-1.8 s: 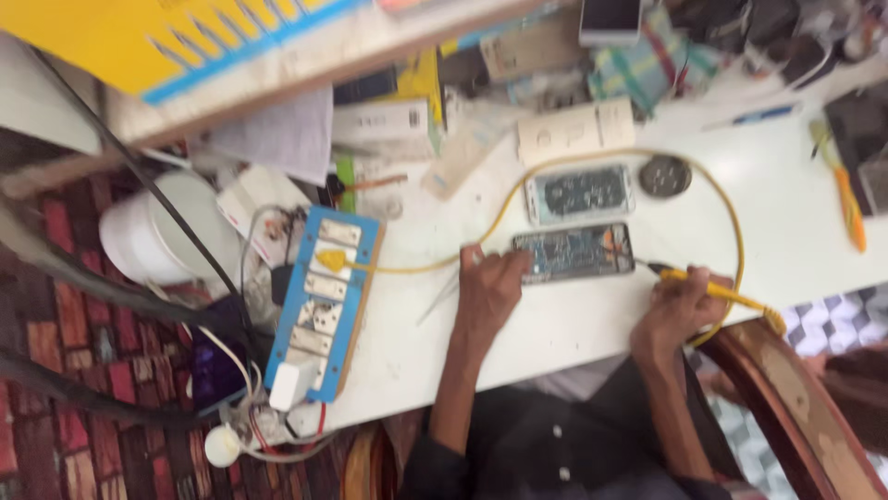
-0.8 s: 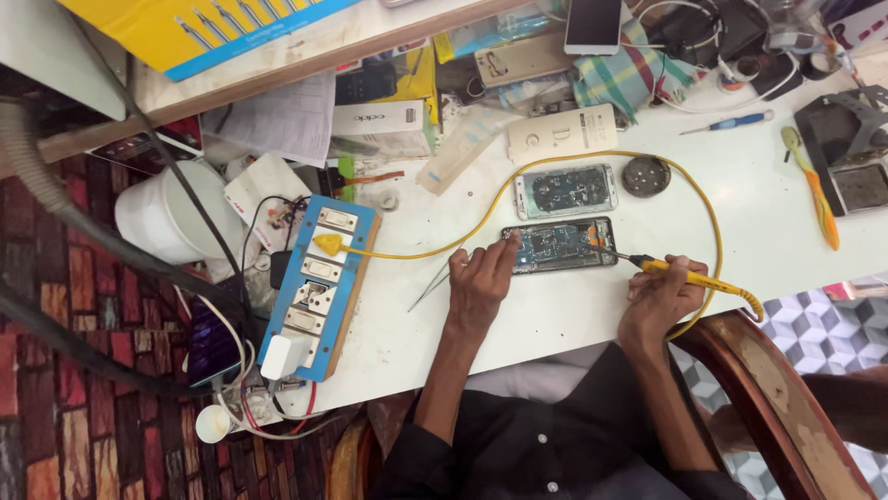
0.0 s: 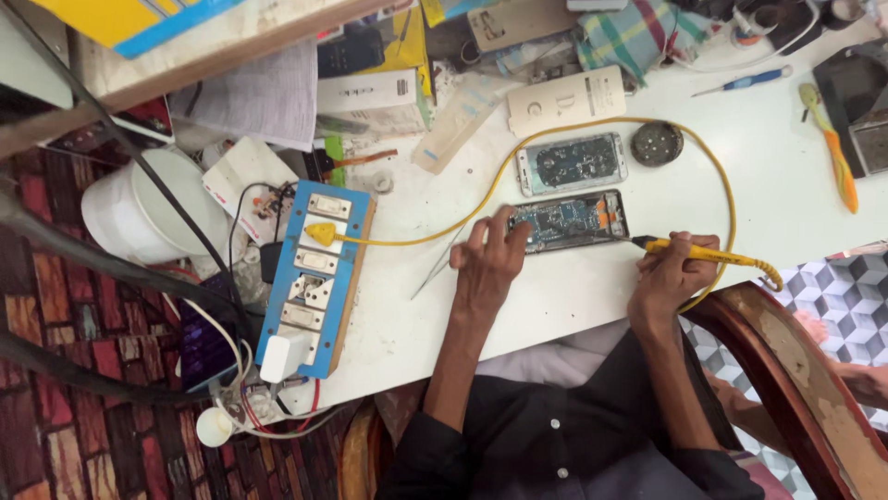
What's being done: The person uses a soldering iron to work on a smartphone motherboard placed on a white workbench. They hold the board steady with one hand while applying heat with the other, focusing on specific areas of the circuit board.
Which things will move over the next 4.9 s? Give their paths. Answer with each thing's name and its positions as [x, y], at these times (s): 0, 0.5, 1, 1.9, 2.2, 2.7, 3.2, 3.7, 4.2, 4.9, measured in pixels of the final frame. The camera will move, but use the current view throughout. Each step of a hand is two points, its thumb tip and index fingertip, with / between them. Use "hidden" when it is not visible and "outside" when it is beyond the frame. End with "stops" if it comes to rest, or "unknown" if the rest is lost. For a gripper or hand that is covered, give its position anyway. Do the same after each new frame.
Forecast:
yellow soldering iron: [680, 250] [678, 250] [675, 254] [686, 247] [684, 246] [690, 243] stops
left hand: [511, 238]/[523, 233] [513, 241]/[518, 228] [509, 241]/[516, 228] [511, 230]/[525, 207] [515, 232]/[528, 213] [534, 224]/[531, 208] [532, 224]/[538, 213] [533, 233]/[539, 219] [531, 237]/[541, 223] [532, 232]/[537, 217]
right hand: [688, 232]/[679, 243] [686, 233]/[672, 243] [684, 238]/[673, 248] [694, 228]/[679, 240] [692, 227]/[681, 239] [699, 224]/[685, 238] stops

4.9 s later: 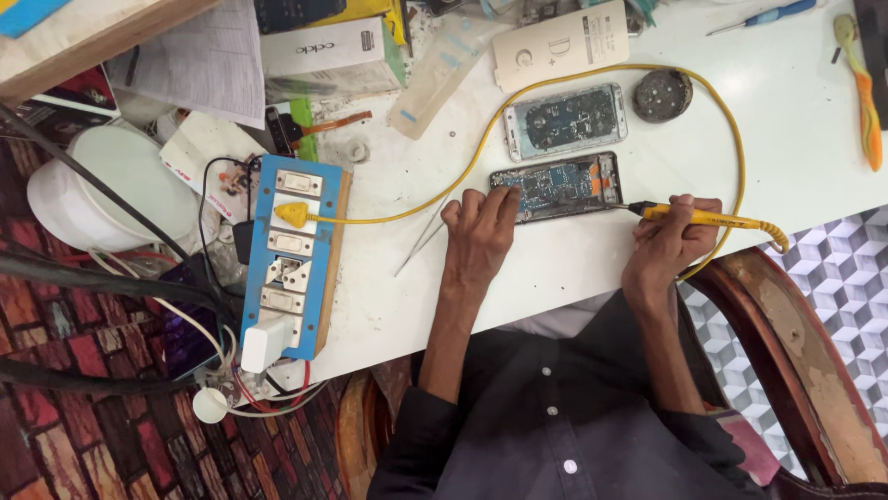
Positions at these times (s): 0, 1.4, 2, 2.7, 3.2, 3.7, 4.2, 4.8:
left hand: [509, 205]/[514, 189] [506, 213]/[516, 199] [499, 209]/[517, 199] [506, 208]/[517, 199] [505, 209]/[517, 199] [504, 211]/[520, 197] [519, 213]/[513, 180] [536, 233]/[500, 186]
right hand: [688, 197]/[674, 209] [681, 199]/[670, 211] [684, 199]/[668, 211] [681, 206]/[662, 216] [676, 201]/[661, 210] stops

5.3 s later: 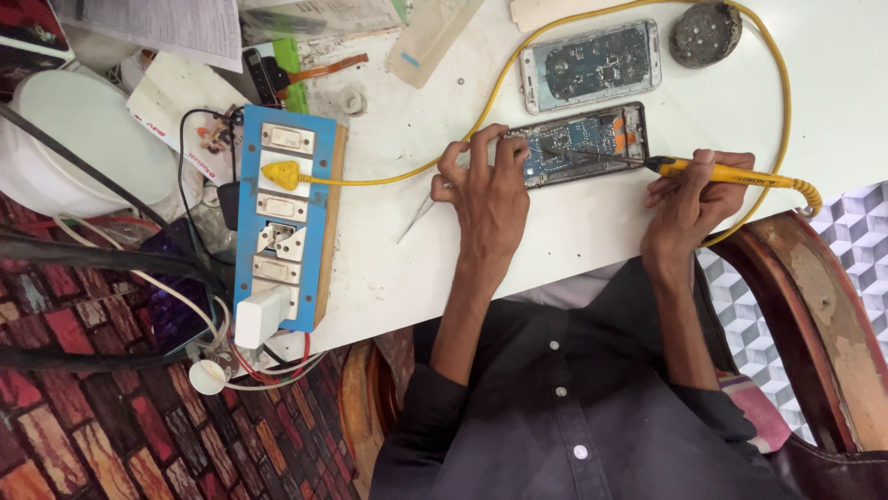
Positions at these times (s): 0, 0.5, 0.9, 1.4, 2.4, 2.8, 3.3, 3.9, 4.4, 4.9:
metal tweezers: [420, 212] [420, 212] [420, 212] [420, 212] [420, 212] [420, 212] [420, 212] [420, 212] [420, 212] [402, 252]
left hand: [522, 161]/[522, 151] [516, 155]/[518, 148] [519, 152]/[516, 147] [518, 153]/[518, 146] [518, 154]/[518, 152] [523, 153]/[520, 150] [520, 153]/[520, 149] [558, 84]/[561, 68] [434, 222]/[394, 214] [409, 247]/[405, 247]
right hand: [711, 151]/[699, 163] [731, 154]/[712, 164] [723, 150]/[704, 165] [717, 147]/[699, 161] [722, 151]/[704, 161] [719, 152]/[706, 167] [712, 156]/[703, 167] [705, 150]/[694, 161] [703, 150]/[694, 159] [716, 151]/[704, 166]

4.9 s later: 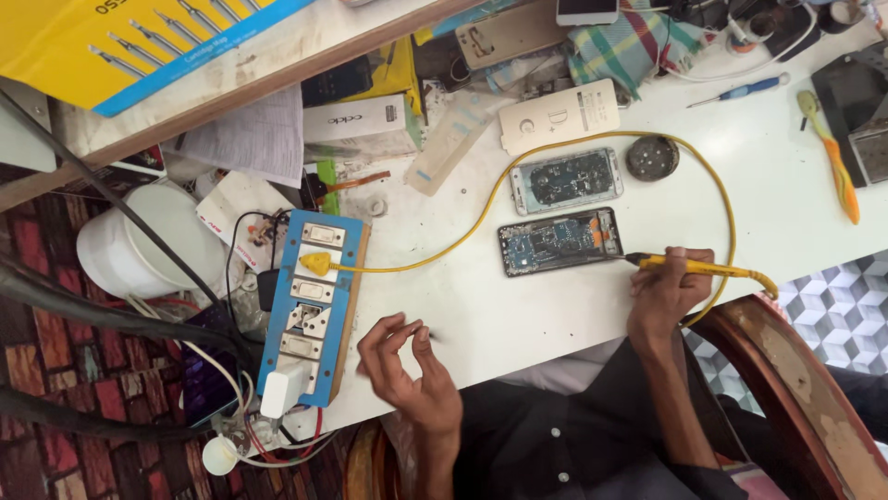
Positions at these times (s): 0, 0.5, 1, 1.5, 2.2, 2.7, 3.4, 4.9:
metal tweezers: [415, 329] [498, 244] [489, 236] [482, 244] [484, 241] stops
left hand: [420, 326]/[417, 327] [501, 231]/[502, 230] [491, 232]/[481, 227] [486, 242]/[484, 241] [488, 239]/[483, 238] [489, 240]/[487, 237] [490, 240]/[488, 236] [492, 242]/[449, 216]

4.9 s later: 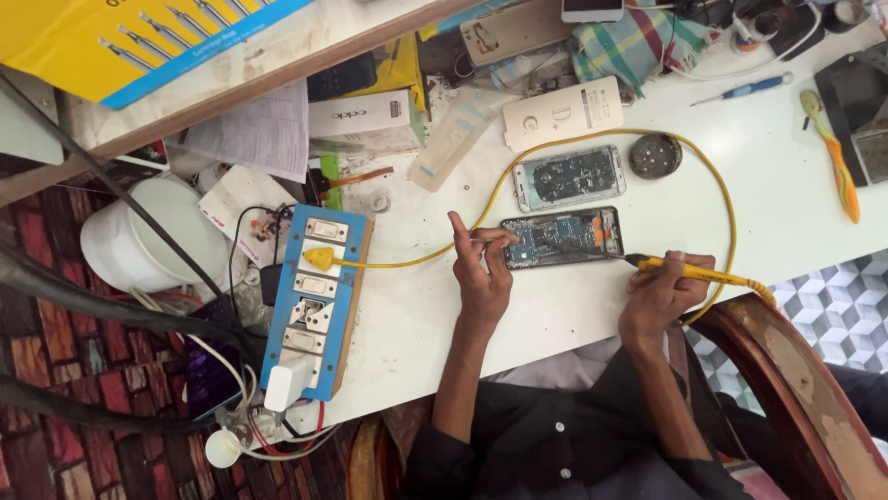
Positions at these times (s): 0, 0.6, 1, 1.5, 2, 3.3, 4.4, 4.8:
left hand: [495, 238]/[453, 212] [480, 242]/[467, 219] [483, 240]/[475, 224] [476, 239]/[467, 221] [481, 243]/[476, 230] [488, 242]/[483, 230] [487, 245]/[481, 238] [488, 242]/[486, 240]

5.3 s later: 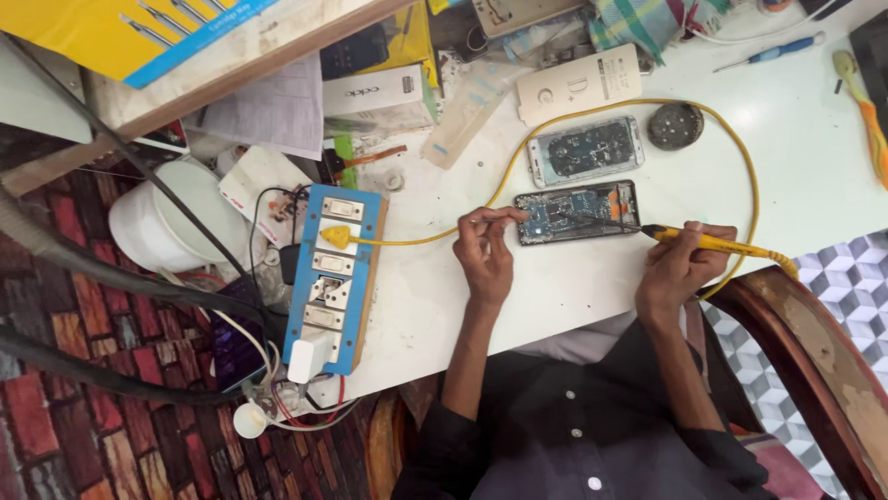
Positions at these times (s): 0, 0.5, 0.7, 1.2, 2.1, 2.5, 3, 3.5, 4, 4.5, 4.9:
yellow soldering iron: [690, 237] [690, 241] [690, 240] [695, 241] [696, 242] [695, 241] [702, 245] [716, 247] [708, 244] [704, 242] [702, 237]
right hand: [695, 220]/[690, 231] [700, 222]/[690, 234] [698, 222]/[688, 235] [703, 223]/[695, 234] [705, 225]/[697, 235] [705, 222]/[692, 235] [715, 227]/[708, 237] [730, 233]/[714, 238] [718, 228]/[707, 235] [716, 228]/[707, 234] [713, 223]/[699, 231]

